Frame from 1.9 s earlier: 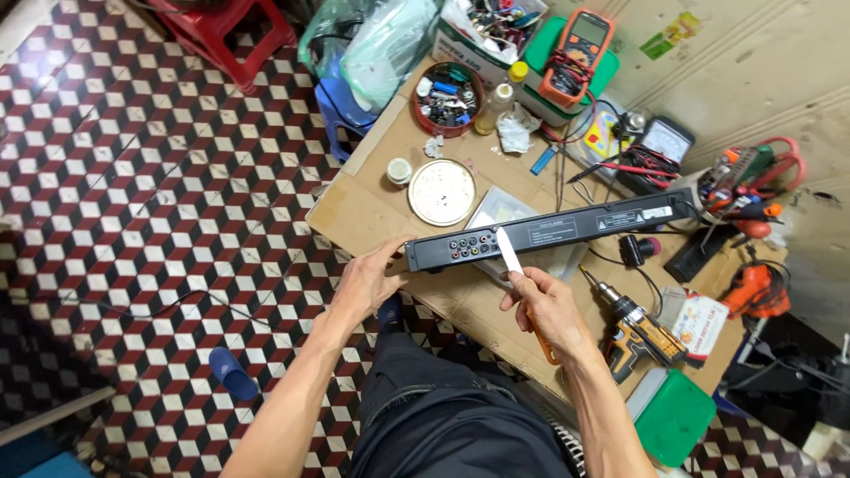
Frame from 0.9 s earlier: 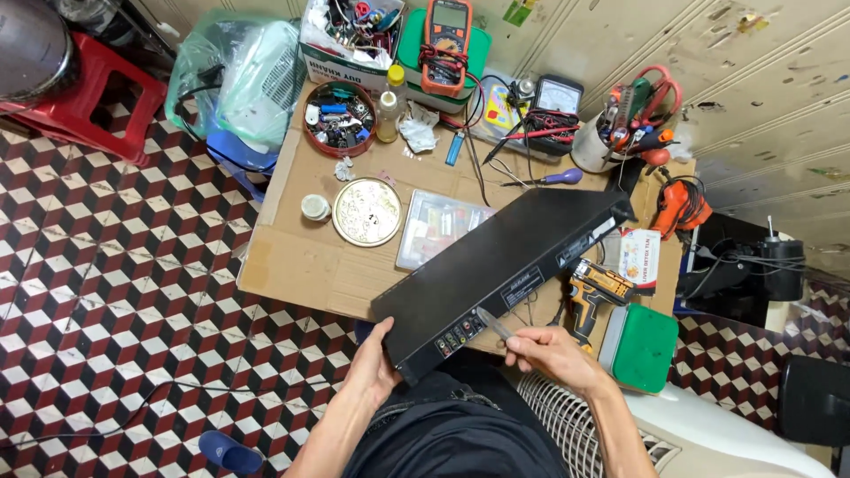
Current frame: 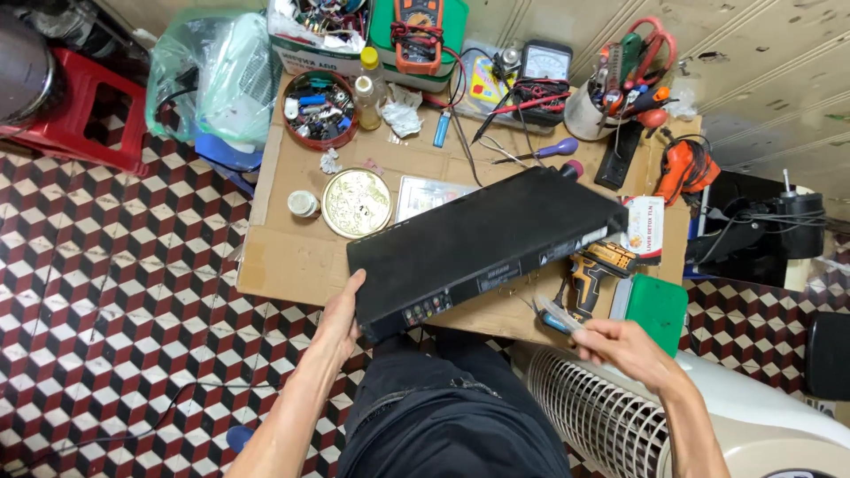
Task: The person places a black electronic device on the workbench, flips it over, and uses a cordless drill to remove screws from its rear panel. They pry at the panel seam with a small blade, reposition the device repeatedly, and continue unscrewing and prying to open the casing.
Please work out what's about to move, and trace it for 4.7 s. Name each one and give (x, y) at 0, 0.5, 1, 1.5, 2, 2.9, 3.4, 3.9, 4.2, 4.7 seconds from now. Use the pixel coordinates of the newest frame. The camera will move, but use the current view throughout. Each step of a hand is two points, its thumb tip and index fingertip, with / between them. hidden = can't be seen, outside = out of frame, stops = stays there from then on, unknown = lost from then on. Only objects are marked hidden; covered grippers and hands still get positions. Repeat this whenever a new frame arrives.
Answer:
black DVD player: (485, 247) (453, 262) (454, 253) (446, 250) (449, 240) (450, 237) (442, 244) (440, 239) stops
orange-handled knife: (579, 332) (638, 310) (572, 242) (566, 242) (572, 219) (570, 185) (402, 177) (398, 176) (401, 175) (405, 175)
left hand: (362, 274)/(376, 282) (357, 274)/(353, 263) (342, 232)/(350, 243) (337, 201)/(347, 211) (346, 187)/(353, 204) (348, 187)/(347, 193) (349, 182)/(348, 188) (347, 180)/(350, 184) (348, 182)/(349, 185) (351, 187)/(349, 181)
right hand: (572, 340)/(578, 361) (617, 291)/(610, 296) (560, 242)/(557, 246) (554, 194)/(549, 213) (554, 184)/(553, 203) (555, 183)/(557, 194) (408, 177)/(402, 173) (406, 180)/(401, 177) (411, 174)/(405, 174) (411, 179)/(411, 179)

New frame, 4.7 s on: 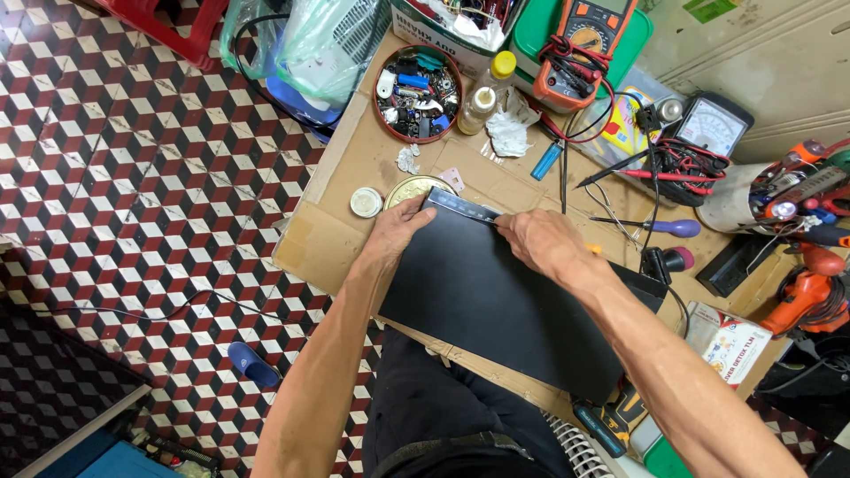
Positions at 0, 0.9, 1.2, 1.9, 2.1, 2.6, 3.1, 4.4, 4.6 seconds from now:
black DVD player: (505, 300) (523, 298) (524, 283) (499, 282) (504, 291) (527, 314) (596, 325) (621, 346) (626, 342)
orange-handled knife: (499, 222) (719, 422) (704, 426) (694, 311) stops
yellow and black cordless drill: (619, 409) (619, 409) (619, 409) (619, 409) (619, 409) (619, 409) (619, 409) (619, 409) (634, 368)
left hand: (432, 213)/(430, 195) (406, 315)/(397, 295) (401, 312)/(395, 297) (416, 307)/(410, 307) (488, 331)/(487, 320) (489, 344)/(481, 328) (481, 292)/(490, 281) (572, 393)/(576, 356) (570, 391)/(575, 357)
right hand: (506, 236)/(505, 233) (703, 401)/(694, 388) (685, 427)/(694, 412) (726, 346)/(750, 337) (639, 375)/(636, 364) (628, 387)/(612, 362) outside/(678, 408) (671, 403)/(670, 380) (642, 382)/(644, 379)

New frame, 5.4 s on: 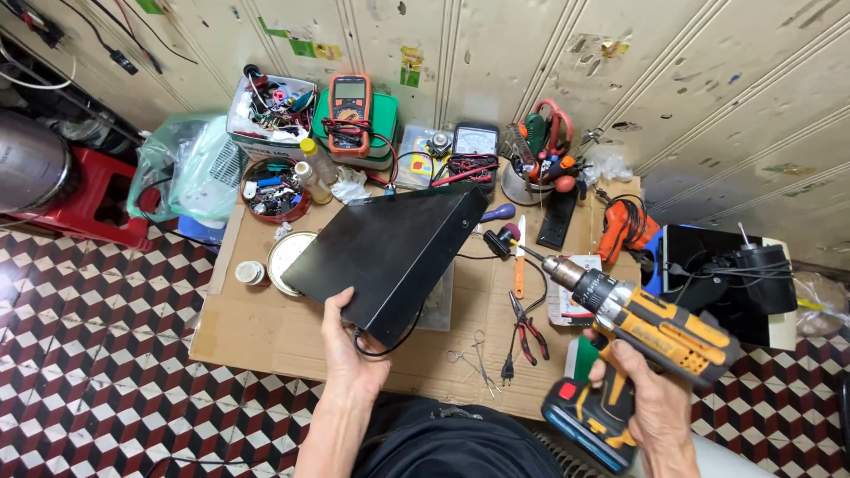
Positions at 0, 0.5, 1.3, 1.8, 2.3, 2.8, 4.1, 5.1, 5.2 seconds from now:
black DVD player: (386, 255) (388, 261) (387, 264) (389, 267) (389, 270) (392, 271) (398, 257) (405, 258) (408, 264)
yellow and black cordless drill: (637, 345) (650, 329) (640, 320) (663, 283) (664, 290) (665, 300) (639, 390) (535, 354) (515, 345)
left hand: (345, 288)/(373, 286) (348, 290)/(379, 287) (348, 294)/(376, 289) (355, 299)/(384, 293) (360, 303)/(389, 294) (363, 304)/(389, 301) (362, 293)/(380, 300) (367, 293)/(381, 294) (371, 297)/(385, 299)
right hand: (617, 344)/(611, 321) (619, 332)/(621, 310) (609, 323)/(612, 298) (618, 296)/(611, 289) (619, 300)/(615, 290) (623, 307)/(619, 300) (631, 373)/(623, 364) (524, 356)/(512, 355) (502, 348)/(491, 348)

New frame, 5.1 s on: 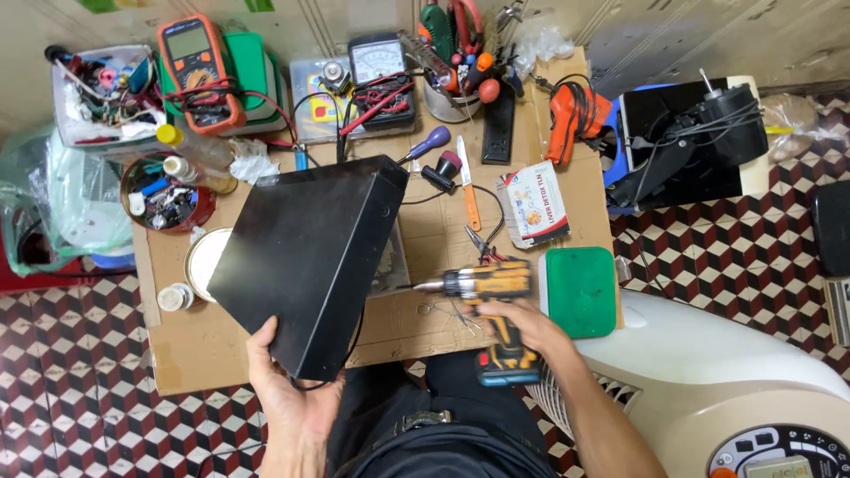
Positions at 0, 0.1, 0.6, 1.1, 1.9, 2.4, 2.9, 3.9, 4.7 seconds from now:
black DVD player: (308, 260) (314, 265) (322, 274) (323, 278) (325, 280) (315, 291) (282, 284) (284, 309) (307, 299)
yellow and black cordless drill: (494, 297) (473, 293) (469, 293) (469, 293) (469, 293) (469, 293) (469, 293) (469, 293) (458, 277)
left hand: (270, 321)/(296, 308) (277, 323)/(302, 311) (292, 330)/(314, 319) (314, 335)/(338, 335) (345, 351)/(364, 339) (301, 339)/(321, 326) (240, 305)/(268, 301) outside/(129, 330) (243, 381)/(291, 356)
right hand: (482, 305)/(471, 304) (459, 301)/(450, 303) (499, 255)/(500, 246) (491, 242)/(491, 240) (494, 243)/(495, 242) (165, 262)/(175, 256) (230, 192)/(242, 186) (168, 166)/(252, 176) (184, 283)/(221, 265)

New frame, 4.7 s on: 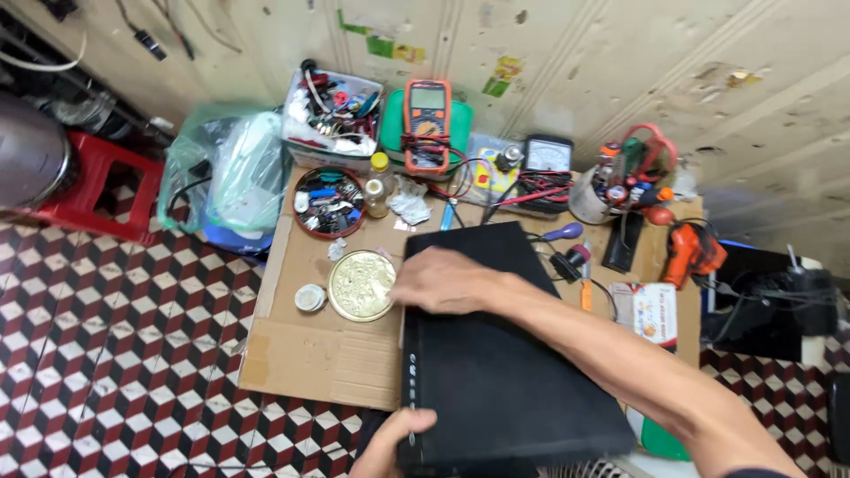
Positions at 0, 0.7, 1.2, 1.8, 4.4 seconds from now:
black DVD player: (502, 356) (543, 315) (546, 312) (541, 299) (540, 325)
yellow and black cordless drill: (565, 375) (559, 356) (577, 378) outside outside
left hand: (428, 413)/(446, 400) (473, 344)/(488, 335) (463, 325)/(487, 322) (453, 309)/(481, 306) (497, 367)/(538, 378)
right hand: (403, 302)/(419, 293) (555, 393)/(578, 371) (577, 410)/(585, 403) outside outside

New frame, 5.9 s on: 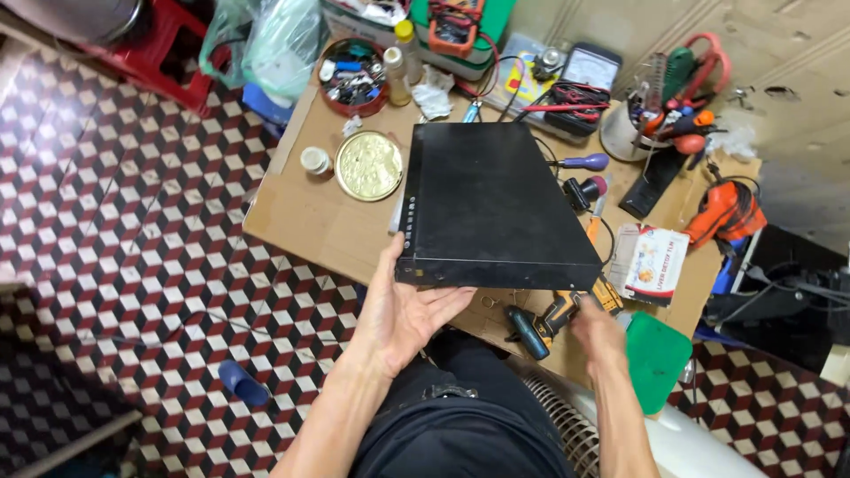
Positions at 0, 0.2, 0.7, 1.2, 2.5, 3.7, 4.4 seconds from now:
black DVD player: (489, 206) (483, 215) (444, 230) (440, 227) (464, 194) (474, 202) (483, 227)
yellow and black cordless drill: (571, 305) (583, 292) stops
left hand: (396, 237)/(455, 253) (396, 255)/(453, 269) (382, 319)/(394, 309) (378, 305)/(383, 302) (386, 181)/(389, 187) (419, 206)/(416, 200) (432, 195)/(431, 196)
right hand: (589, 292)/(577, 297) (626, 254)/(578, 259) (507, 289)/(507, 263) (490, 290)/(494, 267) (505, 255)/(518, 263) (511, 220)/(511, 226) (513, 246)/(527, 256)

